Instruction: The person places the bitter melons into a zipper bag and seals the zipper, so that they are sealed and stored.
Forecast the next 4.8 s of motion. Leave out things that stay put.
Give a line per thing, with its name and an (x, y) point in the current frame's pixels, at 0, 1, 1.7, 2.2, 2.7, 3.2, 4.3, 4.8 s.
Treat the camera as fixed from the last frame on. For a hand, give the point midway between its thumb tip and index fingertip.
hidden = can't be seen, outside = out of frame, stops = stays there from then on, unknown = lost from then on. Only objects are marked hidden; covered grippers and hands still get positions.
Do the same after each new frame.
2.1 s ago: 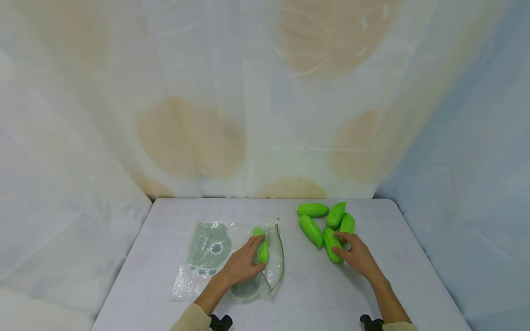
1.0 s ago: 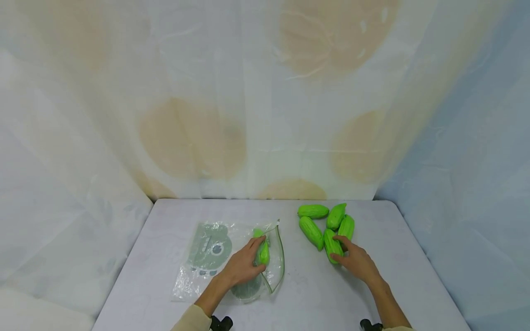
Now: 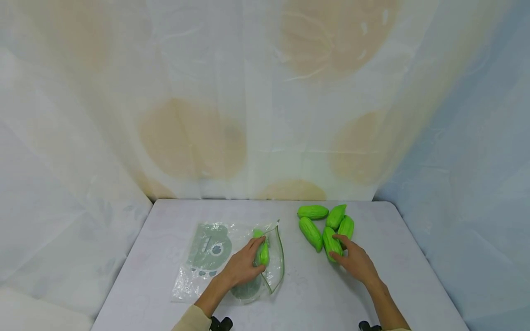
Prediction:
green bitter melon: (332, 245) (332, 242) (330, 242) (327, 241) (324, 241) (321, 240) (308, 239) (299, 240)
right hand: (333, 244) (331, 241) (329, 242) (327, 241) (324, 240) (320, 240) (307, 240) (299, 240)

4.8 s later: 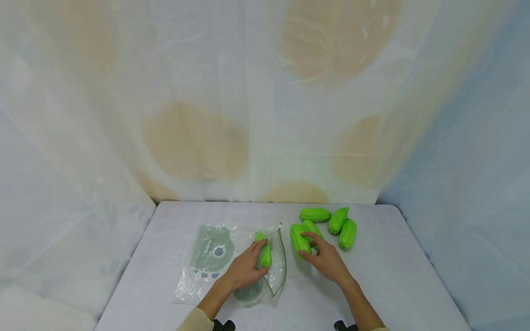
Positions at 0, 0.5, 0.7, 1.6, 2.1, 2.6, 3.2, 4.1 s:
green bitter melon: (301, 243) (293, 244) (291, 246) (288, 249) (287, 251) (284, 253) (280, 254) (278, 254)
right hand: (300, 243) (293, 245) (291, 246) (289, 251) (288, 252) (283, 253) stops

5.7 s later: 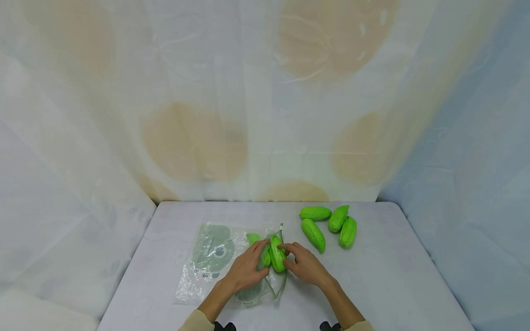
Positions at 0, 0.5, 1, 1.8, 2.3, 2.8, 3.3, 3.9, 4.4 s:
green bitter melon: (259, 250) (258, 250) (256, 248) (253, 249) (251, 248) (250, 248) stops
green bitter melon: (278, 254) (277, 254) (275, 253) (273, 254) (271, 254) (269, 254) stops

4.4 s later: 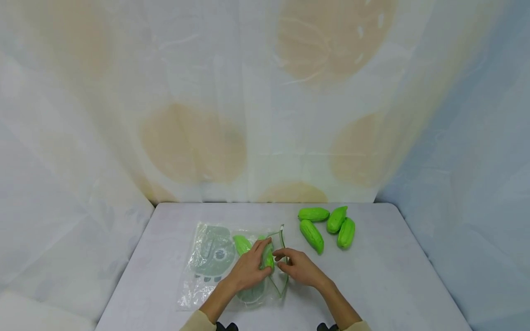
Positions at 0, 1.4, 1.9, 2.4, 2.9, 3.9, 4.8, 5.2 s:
right hand: (276, 258) (279, 256) (288, 247) (300, 237) (307, 231) (311, 229) stops

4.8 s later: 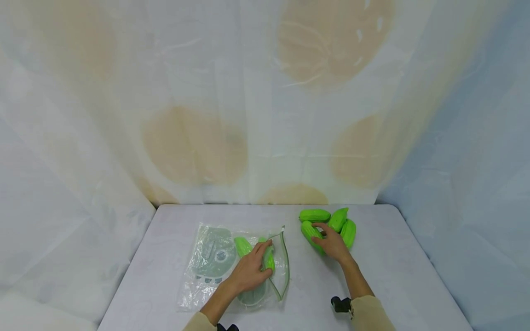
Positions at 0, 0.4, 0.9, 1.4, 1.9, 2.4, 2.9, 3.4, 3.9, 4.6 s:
green bitter melon: (313, 236) (313, 236) (313, 237) (313, 238) (313, 237) (311, 237) (308, 237) (305, 238) (302, 242) (296, 250)
right hand: (313, 231) (313, 230) (313, 231) (313, 232) (313, 231) (310, 231) (308, 232) (306, 233) (303, 237) (298, 244)

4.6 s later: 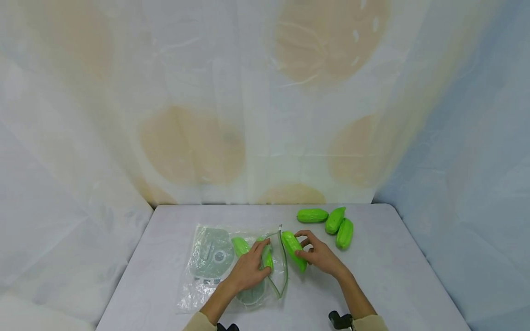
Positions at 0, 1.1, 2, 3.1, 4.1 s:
green bitter melon: (294, 250) (281, 257) (278, 257) stops
right hand: (296, 244) (285, 250) (281, 250) stops

